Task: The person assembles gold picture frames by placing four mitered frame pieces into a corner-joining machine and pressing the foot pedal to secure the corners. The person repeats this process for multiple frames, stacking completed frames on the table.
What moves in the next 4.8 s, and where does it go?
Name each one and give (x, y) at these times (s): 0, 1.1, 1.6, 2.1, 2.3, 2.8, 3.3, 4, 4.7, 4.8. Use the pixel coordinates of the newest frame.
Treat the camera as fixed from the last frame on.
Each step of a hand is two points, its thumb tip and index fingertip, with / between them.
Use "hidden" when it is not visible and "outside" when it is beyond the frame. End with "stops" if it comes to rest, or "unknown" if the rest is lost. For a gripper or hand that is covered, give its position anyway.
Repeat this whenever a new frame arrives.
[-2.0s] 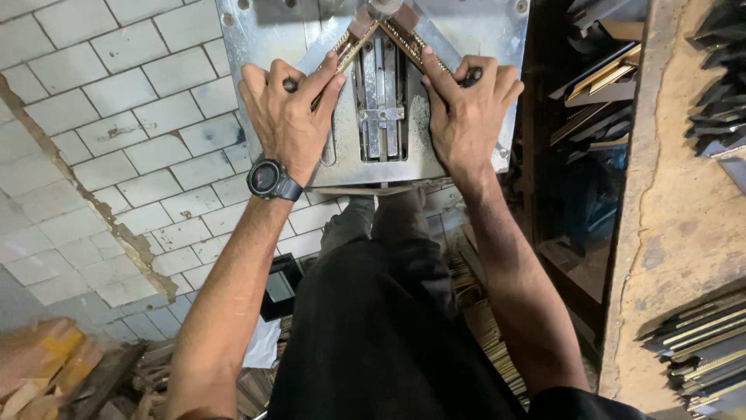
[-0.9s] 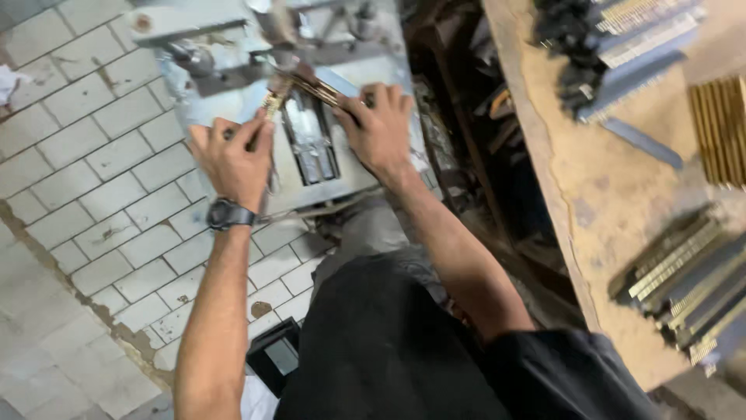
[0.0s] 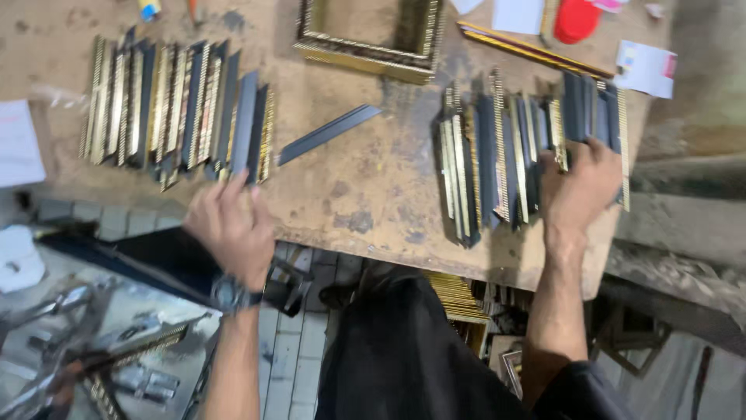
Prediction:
short gold frame piece 1: (103, 399) (103, 399) outside outside outside outside outside outside outside outside
long gold frame piece 1: (140, 348) (140, 348) (125, 407) outside outside outside outside outside outside outside
short gold frame piece 2: (245, 126) outside outside (90, 410) (81, 413) (75, 410) (86, 403) (81, 404) (64, 409) (46, 398)
long gold frame piece 2: (558, 138) (204, 381) outside (112, 363) (111, 362) (108, 360) (107, 360) (104, 361) (88, 369) (62, 364)
left hand: (255, 191)/(242, 178) outside outside outside outside outside (97, 419)/outside (87, 417)/(71, 419) (65, 418)/outside (102, 404)/(82, 405)
right hand: (554, 150)/(569, 142) (236, 383)/(212, 378) (170, 397)/(129, 408) (139, 360)/(121, 357) (139, 360)/(120, 357) (134, 358)/(119, 353) (133, 357)/(116, 354) (126, 359)/(108, 357) (96, 368)/(84, 362) (100, 374)/(97, 366)

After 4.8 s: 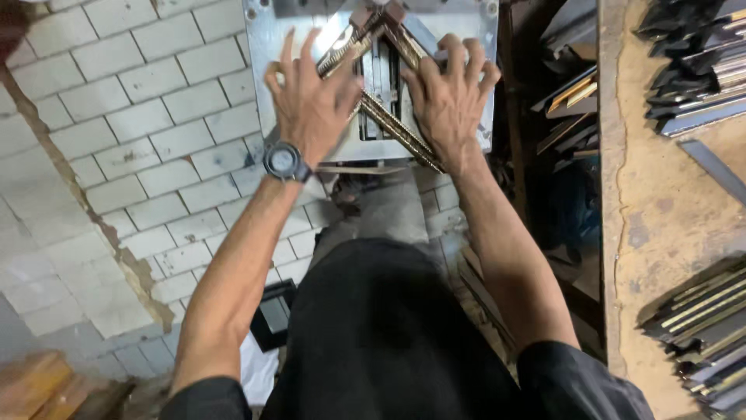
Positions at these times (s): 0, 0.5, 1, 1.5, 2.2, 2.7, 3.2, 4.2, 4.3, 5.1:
short gold frame piece 1: (326, 172) (315, 233) (348, 188) (344, 195) (342, 184) (296, 192) (325, 159) (392, 81) (392, 80) (475, 47)
long gold frame piece 1: (402, 134) (319, 132) (337, 97) (332, 103) (330, 95) (310, 109) (221, 283) (402, 172) (400, 172) (445, 149)
short gold frame piece 2: (344, 49) (408, 110) (398, 86) (392, 86) (398, 87) (390, 113) (300, 260) (344, 191) (343, 190) (362, 154)
long gold frame piece 2: (410, 49) (413, 202) (403, 179) (398, 182) (398, 178) (380, 192) (255, 178) (333, 95) (333, 95) (367, 58)
left hand: (364, 112)/(358, 92) (317, 150)/(306, 144) (341, 106)/(335, 94) (339, 109)/(332, 95) (343, 97)/(335, 89) (335, 230)/(337, 224) (182, 151)/(200, 162) (339, 105)/(317, 80) (339, 104)/(314, 76) (355, 81)/(311, 50)
right hand: (406, 94)/(419, 86) (421, 135)/(418, 110) (411, 108)/(410, 87) (410, 108)/(411, 89) (408, 93)/(413, 80) (400, 132)/(421, 90) (411, 129)/(418, 85) (408, 109)/(411, 93) (408, 109)/(411, 92) (431, 96)/(436, 67)

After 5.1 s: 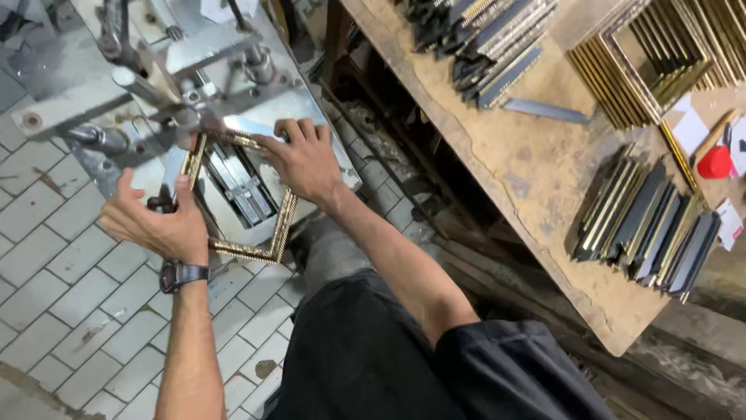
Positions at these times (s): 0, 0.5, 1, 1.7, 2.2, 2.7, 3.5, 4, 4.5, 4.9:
short gold frame piece 1: (245, 140) (340, 196) hidden hidden hidden hidden hidden hidden hidden hidden
long gold frame piece 1: (286, 216) (399, 232) hidden hidden hidden hidden hidden hidden hidden hidden
short gold frame piece 2: (233, 250) (341, 290) hidden hidden hidden hidden hidden hidden hidden hidden
long gold frame piece 2: (190, 175) (288, 242) hidden hidden hidden hidden hidden hidden hidden hidden
gold frame piece with dark back: (545, 111) (545, 111) (545, 111) (501, 161) (497, 158) (438, 163) (311, 231) (434, 178) (557, 131) (557, 131)
long gold frame piece 3: hidden hidden hidden (686, 222) (694, 216) (476, 155) (339, 246) (474, 189) (621, 144) (617, 145)
left hand: (192, 196)/(134, 195) (289, 270)/(292, 267) (518, 162)/(523, 140) (491, 173)/(488, 165) (511, 170)/(503, 175) (485, 190)/(474, 175) (355, 287)/(345, 261) (484, 189)/(467, 175) (558, 79)/(558, 52) (550, 60)/(553, 49)
right hand: (267, 173)/(255, 151) (369, 296)/(366, 276) (602, 99)/(615, 84) (659, 231)/(683, 230) (684, 224)/(703, 230) (498, 193)/(488, 173) (392, 309)/(381, 265) (485, 241)/(483, 214) (604, 186)/(608, 173) (606, 183)/(607, 171)

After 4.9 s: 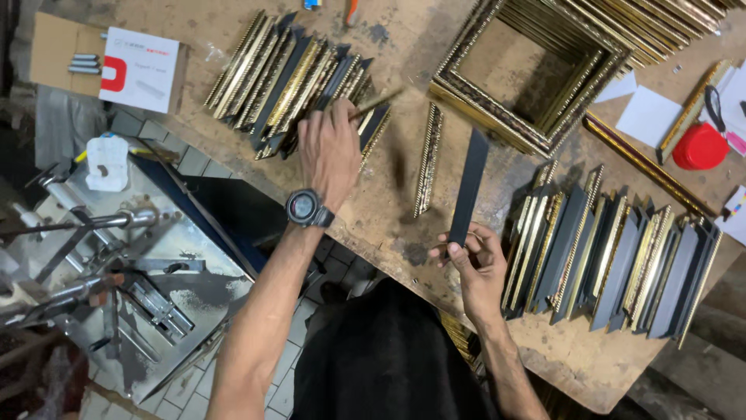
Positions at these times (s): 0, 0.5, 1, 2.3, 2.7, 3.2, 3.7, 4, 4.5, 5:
long gold frame piece 3: (469, 192) (265, 257) (149, 354) (142, 284) (146, 279) (149, 280) (147, 281) (144, 288) (144, 284) (145, 280)
short gold frame piece 3: (371, 105) (216, 274) (111, 381) (114, 313) (105, 313) (113, 317) (135, 302) (113, 325) (116, 315) (111, 312)
left hand: (350, 123)/(346, 112) (229, 290)/(248, 279) (118, 411)/(138, 374) (122, 317)/(110, 320) (116, 324)/(103, 323) (121, 324)/(112, 325) (143, 319)/(135, 309) (123, 336)/(113, 333) (118, 325)/(108, 322) (116, 323)/(108, 320)
right hand: (451, 247)/(460, 228) (296, 309)/(292, 282) (211, 401)/(187, 375) (152, 297)/(137, 289) (156, 290)/(137, 285) (155, 289)/(141, 282) (155, 290)/(141, 284) (154, 298)/(142, 292) (149, 292)/(141, 287) (147, 288)/(137, 281)

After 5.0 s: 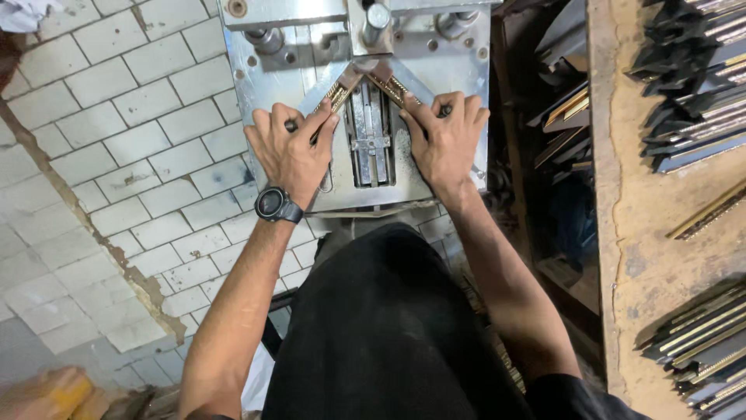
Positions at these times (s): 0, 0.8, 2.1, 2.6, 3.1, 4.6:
long gold frame piece 3: (400, 98) (393, 114) stops
short gold frame piece 3: (336, 100) (335, 126) (328, 153) stops
long gold frame piece 4: hidden hidden hidden hidden outside (380, 142)
left hand: (334, 118)/(330, 107) (312, 169)/(297, 161) (296, 184)/(280, 165) (330, 213)/(326, 197) (707, 87)/(731, 44) (276, 274)/(274, 249)
right hand: (405, 111)/(409, 95) (559, 246)/(559, 235) (496, 298)/(491, 289) outside outside (425, 162)/(403, 130)

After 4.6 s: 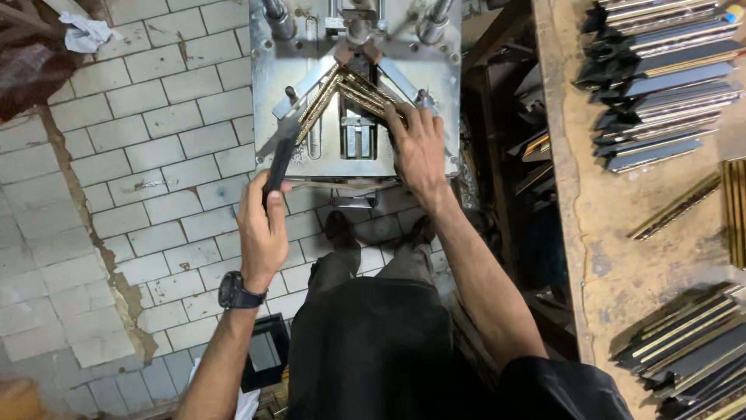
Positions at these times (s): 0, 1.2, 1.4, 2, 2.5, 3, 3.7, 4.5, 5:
long gold frame piece 3: (373, 90) (373, 90) (373, 90) (373, 90) (386, 157) (321, 88) (333, 96) (339, 94) (337, 73)
short gold frame piece 3: (316, 107) (316, 107) (316, 107) (316, 107) (338, 126) (321, 172) (335, 172) (336, 172) (332, 154)
short gold frame piece 4: (280, 163) (338, 77) (338, 87) (338, 108) (347, 94) (394, 87) (391, 82) (388, 79) (385, 62)
long gold frame piece 4: (373, 107) (388, 83) (388, 90) (386, 111) (389, 98) (400, 176) (386, 164) (385, 165) (380, 148)
left hand: (273, 193)/(274, 173) (333, 92)/(331, 77) (336, 95)/(333, 83) (334, 112)/(331, 102) (357, 135)/(354, 111) (314, 106)/(301, 101) (336, 95)/(334, 83) (339, 96)/(336, 87) (343, 74)/(335, 66)
right hand: (409, 130)/(392, 98) (399, 104)/(398, 85) (399, 104)/(398, 87) (395, 119)/(396, 108) (387, 115)/(400, 111) (408, 119)/(408, 100) (403, 102)/(402, 87) (399, 101)/(400, 86) (397, 75)/(399, 63)

